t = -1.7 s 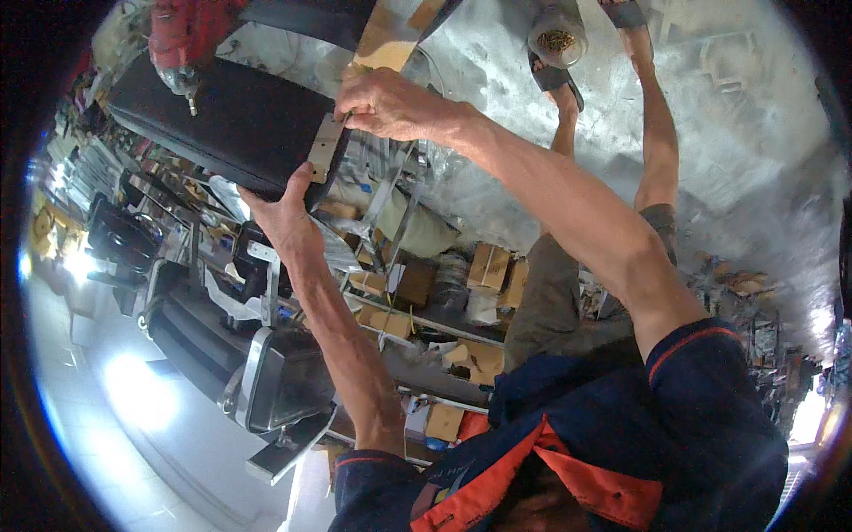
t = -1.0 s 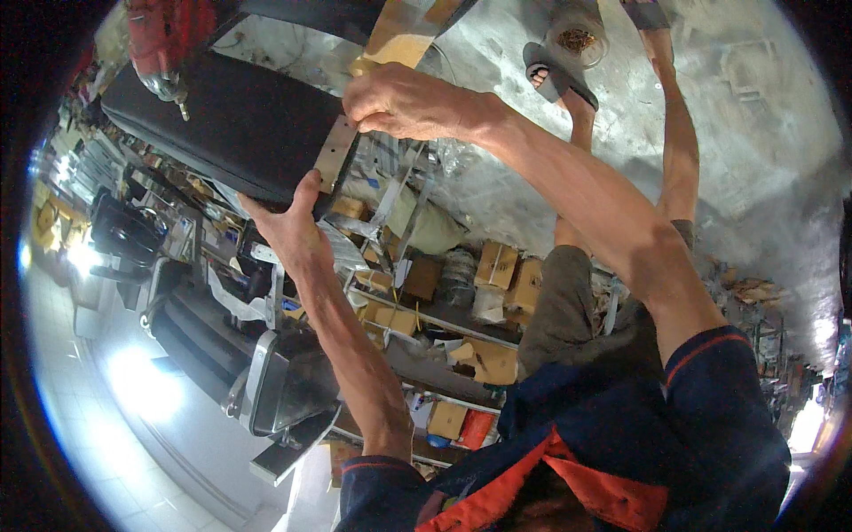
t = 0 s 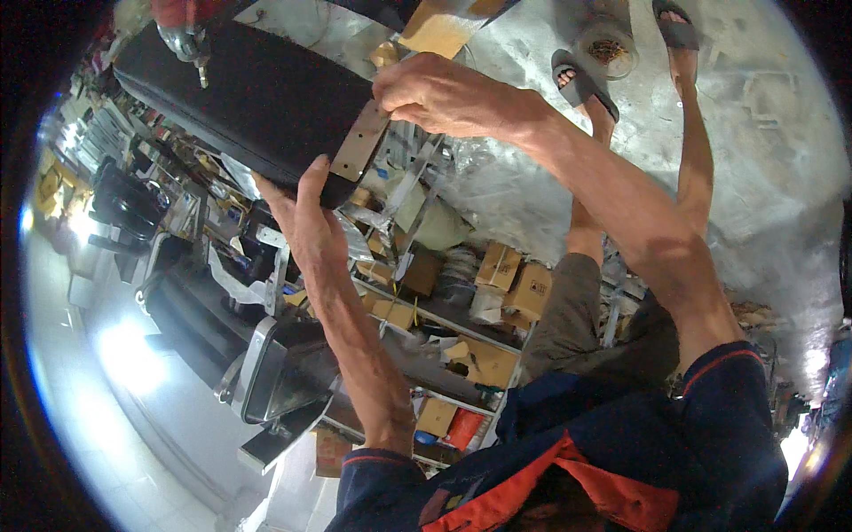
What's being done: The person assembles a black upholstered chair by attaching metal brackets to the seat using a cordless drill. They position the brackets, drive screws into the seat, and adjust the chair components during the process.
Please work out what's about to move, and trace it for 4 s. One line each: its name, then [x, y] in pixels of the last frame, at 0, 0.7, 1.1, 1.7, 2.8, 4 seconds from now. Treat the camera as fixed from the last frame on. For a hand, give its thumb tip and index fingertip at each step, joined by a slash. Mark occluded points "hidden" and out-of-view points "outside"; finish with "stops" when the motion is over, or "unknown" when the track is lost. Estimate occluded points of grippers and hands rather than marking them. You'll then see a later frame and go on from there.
left hand: [321, 160]/[265, 146] [342, 171]/[270, 146] [352, 159]/[272, 141] [347, 164]/[268, 147] [336, 162]/[315, 153] [335, 163]/[313, 151]
right hand: [392, 117]/[397, 109] [390, 120]/[396, 114] [395, 122]/[383, 112] stops

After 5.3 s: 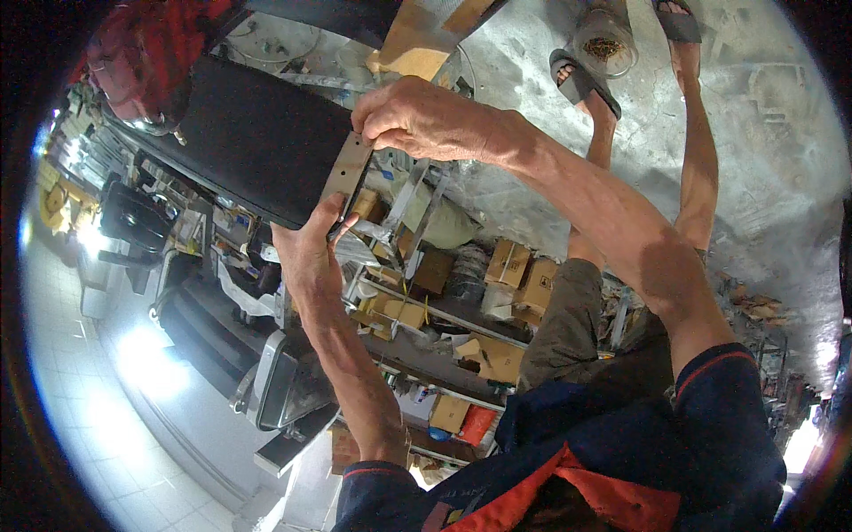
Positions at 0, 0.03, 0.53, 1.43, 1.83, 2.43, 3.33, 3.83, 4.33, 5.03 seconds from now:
metal bracket with holes: [346, 173] [346, 173] [344, 168] [353, 160] [365, 156] [374, 148] [369, 158] [360, 164] [357, 168] [369, 156]
left hand: [332, 192]/[310, 173] [332, 193]/[310, 173] [331, 190]/[308, 171] [339, 182]/[312, 170] [354, 182]/[310, 176] [357, 175]/[313, 185] [352, 178]/[313, 182] [345, 184]/[301, 178] [337, 192]/[308, 178] [351, 180]/[308, 180]
right hand: [373, 145]/[370, 138] [373, 147]/[370, 140] [373, 142]/[368, 139] [378, 154]/[373, 144] outside unknown

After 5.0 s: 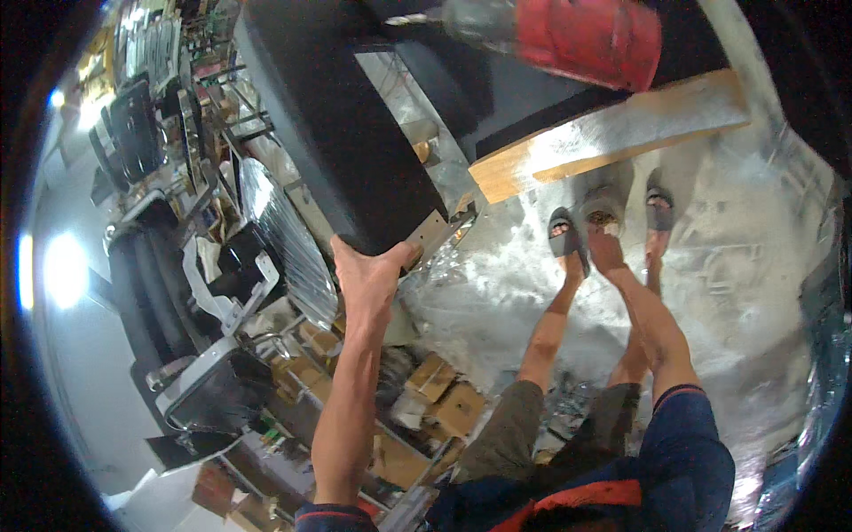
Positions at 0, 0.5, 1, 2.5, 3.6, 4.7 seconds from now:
red cordless drill: [566, 35] [566, 35] [566, 35] [566, 35] [582, 37] [580, 231]
brass screw: hidden hidden [405, 21] [397, 22] hidden [455, 212]
left hand: [407, 247]/[362, 227] [429, 231]/[374, 228] [437, 208]/[379, 222] [429, 222]/[371, 224] [418, 238]/[362, 233] [400, 236]/[368, 219]
right hand: [593, 240]/[594, 232] [579, 263]/[571, 252] [411, 14]/[413, 5] [409, 29]/[436, 14] [540, 69]/[533, 13] [552, 267]/[552, 238]

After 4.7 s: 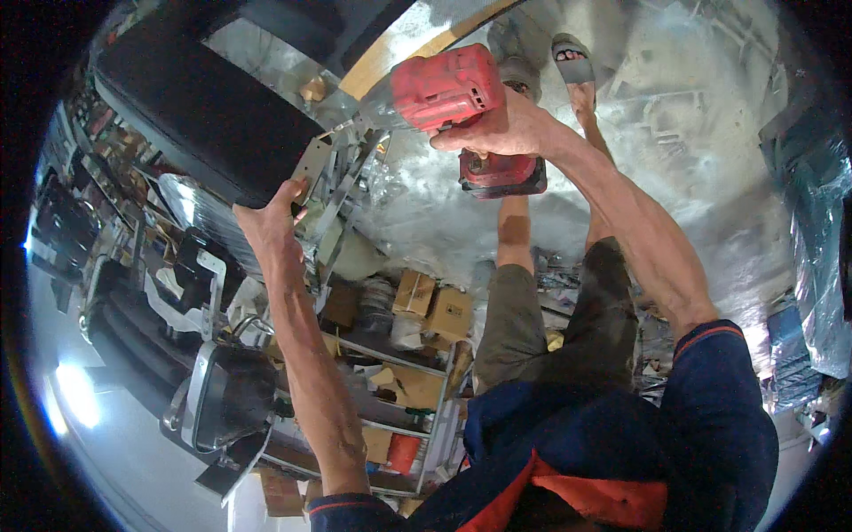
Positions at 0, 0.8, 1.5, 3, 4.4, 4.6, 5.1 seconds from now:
red cordless drill: [459, 104] [432, 104] [424, 105] [419, 93] [405, 105] [408, 98] [552, 165]
left hand: [294, 178]/[265, 176] [293, 172]/[266, 170] [293, 173]/[269, 170] [296, 178]/[264, 177] [298, 177]/[264, 180] [298, 176]/[262, 179] [351, 212]/[362, 206]
right hand: [440, 149]/[434, 121] [431, 155]/[430, 138] [423, 154]/[428, 141] [419, 145]/[446, 134] [406, 151]/[396, 130] [408, 147]/[407, 132] [529, 191]/[528, 169]

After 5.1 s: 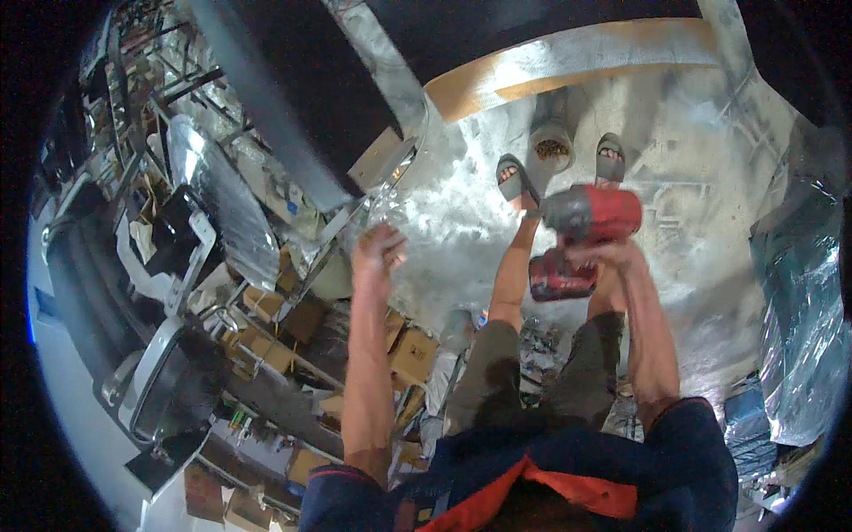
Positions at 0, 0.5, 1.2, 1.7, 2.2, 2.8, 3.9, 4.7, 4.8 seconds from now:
red cordless drill: [586, 226] [558, 248] [542, 258] [537, 258] [545, 261] [595, 282] [522, 272] [582, 326] [595, 349]
brass screw: hidden hidden hidden hidden hidden [536, 238] [594, 170] [688, 261] [697, 298]
left hand: [377, 222]/[385, 221] [533, 157]/[529, 154] [553, 158]/[551, 152] [556, 163]/[554, 159] [540, 167]/[531, 162] [541, 219]/[539, 204] [599, 138]/[601, 162] outside outside
right hand: [566, 245]/[565, 225] [544, 262]/[545, 248] [541, 241]/[528, 247] [526, 265]/[524, 251] [538, 269]/[535, 258] [573, 287]/[580, 259] [522, 267]/[563, 221] [608, 324]/[597, 298] [627, 350]/[607, 327]

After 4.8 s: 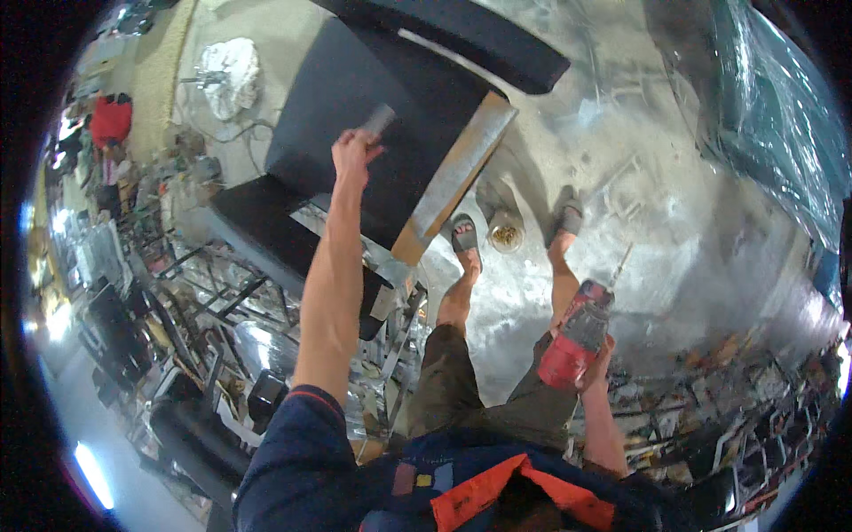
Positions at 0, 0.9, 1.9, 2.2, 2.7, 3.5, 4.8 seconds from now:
red cordless drill: [576, 339] [828, 215] outside [333, 87] [361, 98] [361, 82] [355, 84]
metal bracket with holes: [377, 122] [500, 242] [557, 136] [561, 119] [555, 109] [543, 96] [537, 89]
brass screw: [626, 254] hidden [174, 81] [280, 174] [316, 167] [309, 145] [301, 152]
left hand: [367, 133]/[370, 133] [459, 251]/[483, 240] [555, 140]/[534, 155] [554, 116]/[547, 134] [545, 124]/[538, 132] [536, 117]/[527, 130] [536, 96]/[529, 109]
right hand: [598, 325]/[578, 320] [831, 186]/[838, 214] [307, 10]/[290, 21] [359, 104]/[358, 106] [381, 110]/[375, 115] [379, 94]/[381, 91] [377, 98]/[381, 95]

